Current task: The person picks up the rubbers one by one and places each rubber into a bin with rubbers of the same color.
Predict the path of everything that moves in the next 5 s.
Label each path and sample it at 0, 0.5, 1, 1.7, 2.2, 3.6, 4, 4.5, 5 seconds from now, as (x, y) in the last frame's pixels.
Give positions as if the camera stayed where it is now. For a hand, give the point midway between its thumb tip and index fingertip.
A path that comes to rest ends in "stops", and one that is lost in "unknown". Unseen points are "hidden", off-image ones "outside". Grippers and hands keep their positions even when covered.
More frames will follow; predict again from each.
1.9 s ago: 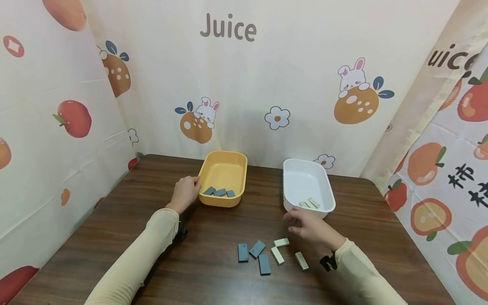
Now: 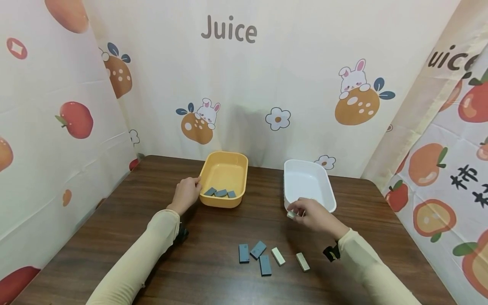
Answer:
pale green rubber: (293, 215) (301, 200) (302, 197) (298, 201) (297, 201) (304, 205) stops
left hand: (199, 181) (199, 182) (199, 182) (200, 182) (199, 181) (199, 182) (198, 180) (201, 179) (221, 186)
right hand: (293, 216) (301, 201) (301, 198) (296, 205) (295, 204) (335, 199) (338, 204) stops

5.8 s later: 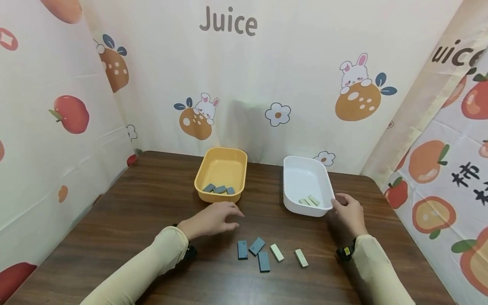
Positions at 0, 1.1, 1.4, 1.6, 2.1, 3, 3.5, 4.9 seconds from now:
blue-grey rubber: (242, 249) (243, 250) (242, 250) (242, 248) (239, 240) (232, 207) (221, 187) (216, 181)
left hand: (241, 224) (246, 258) (246, 258) (245, 256) (243, 246) (238, 213) (227, 191) (215, 182)

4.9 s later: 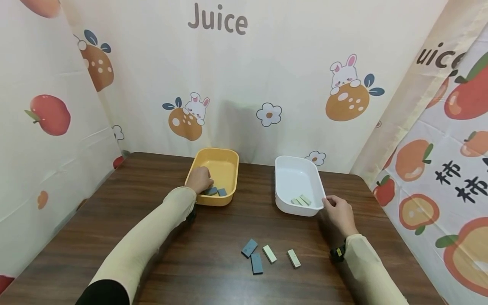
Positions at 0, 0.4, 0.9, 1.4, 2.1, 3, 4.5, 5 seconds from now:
pale green rubber: (294, 258) (294, 258) (294, 258) (294, 258) (294, 258) (294, 258) (294, 258) (295, 239)
left hand: (206, 183) (206, 183) (207, 176) (198, 175) (190, 180) stops
right hand: (326, 200) (326, 200) (327, 200) (327, 200) (328, 200) (324, 201) (290, 259) (294, 240)

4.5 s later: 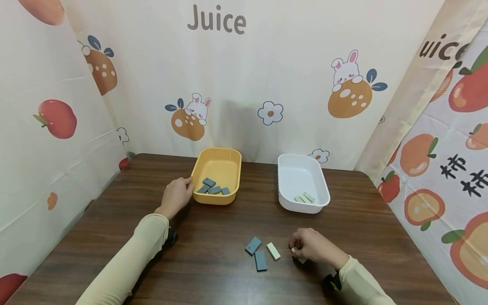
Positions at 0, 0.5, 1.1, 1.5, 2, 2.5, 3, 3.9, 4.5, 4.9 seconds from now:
pale green rubber: (297, 255) (298, 236) (302, 206) (305, 193) (309, 188) (308, 190) stops
right hand: (293, 256) (297, 237) (300, 207) (304, 195) (307, 190) (307, 189) (307, 191) (321, 187) (330, 194) (330, 199)

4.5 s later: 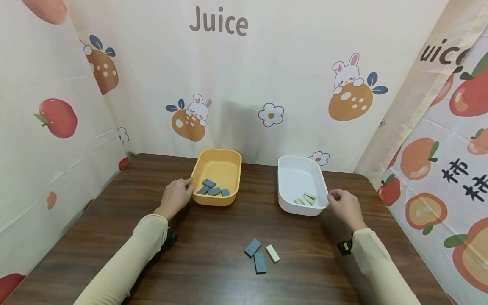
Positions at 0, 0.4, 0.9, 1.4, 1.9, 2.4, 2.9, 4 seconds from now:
left hand: (191, 182) (191, 182) (191, 181) (203, 181) (221, 189) (242, 208) (255, 229) (261, 256)

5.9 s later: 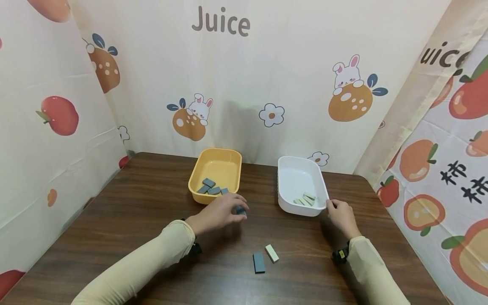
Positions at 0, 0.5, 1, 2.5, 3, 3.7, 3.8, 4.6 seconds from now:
blue-grey rubber: (239, 210) (229, 190) (220, 178) (223, 182) stops
left hand: (247, 216) (238, 195) (226, 182) (227, 184) (225, 184) (215, 180) (212, 179) (196, 178)

